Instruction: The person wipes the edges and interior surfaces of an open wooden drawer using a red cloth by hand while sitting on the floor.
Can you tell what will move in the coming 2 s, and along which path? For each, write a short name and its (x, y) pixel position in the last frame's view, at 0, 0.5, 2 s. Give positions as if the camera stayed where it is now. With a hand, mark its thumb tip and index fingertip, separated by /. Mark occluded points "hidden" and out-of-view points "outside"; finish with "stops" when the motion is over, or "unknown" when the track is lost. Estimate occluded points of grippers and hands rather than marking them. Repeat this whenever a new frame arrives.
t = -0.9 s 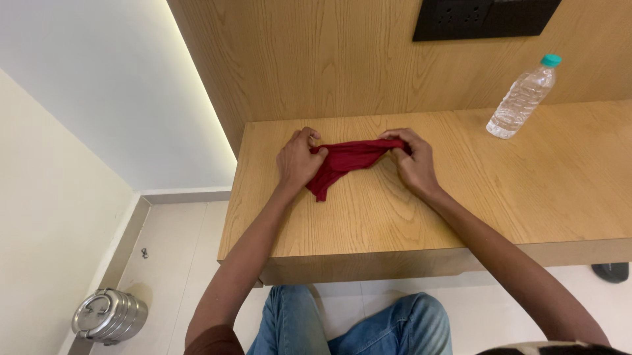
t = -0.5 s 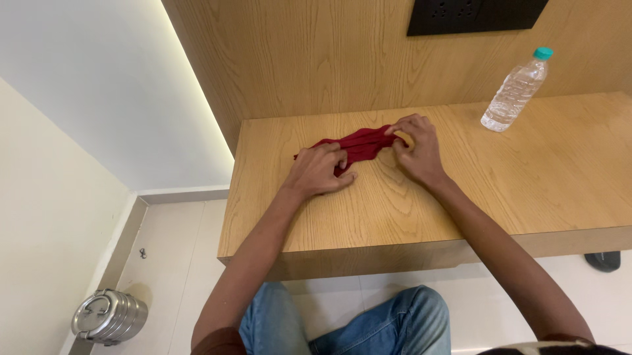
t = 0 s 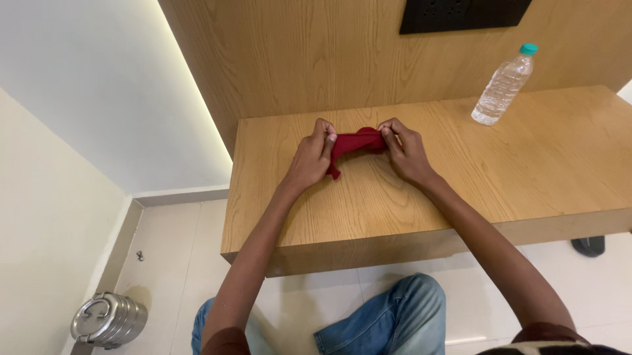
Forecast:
left hand: (334, 135)/(332, 137) (338, 133)/(334, 115) (284, 181)/(286, 174)
right hand: (381, 133)/(379, 136) (424, 122)/(418, 111) (450, 154)/(447, 150)

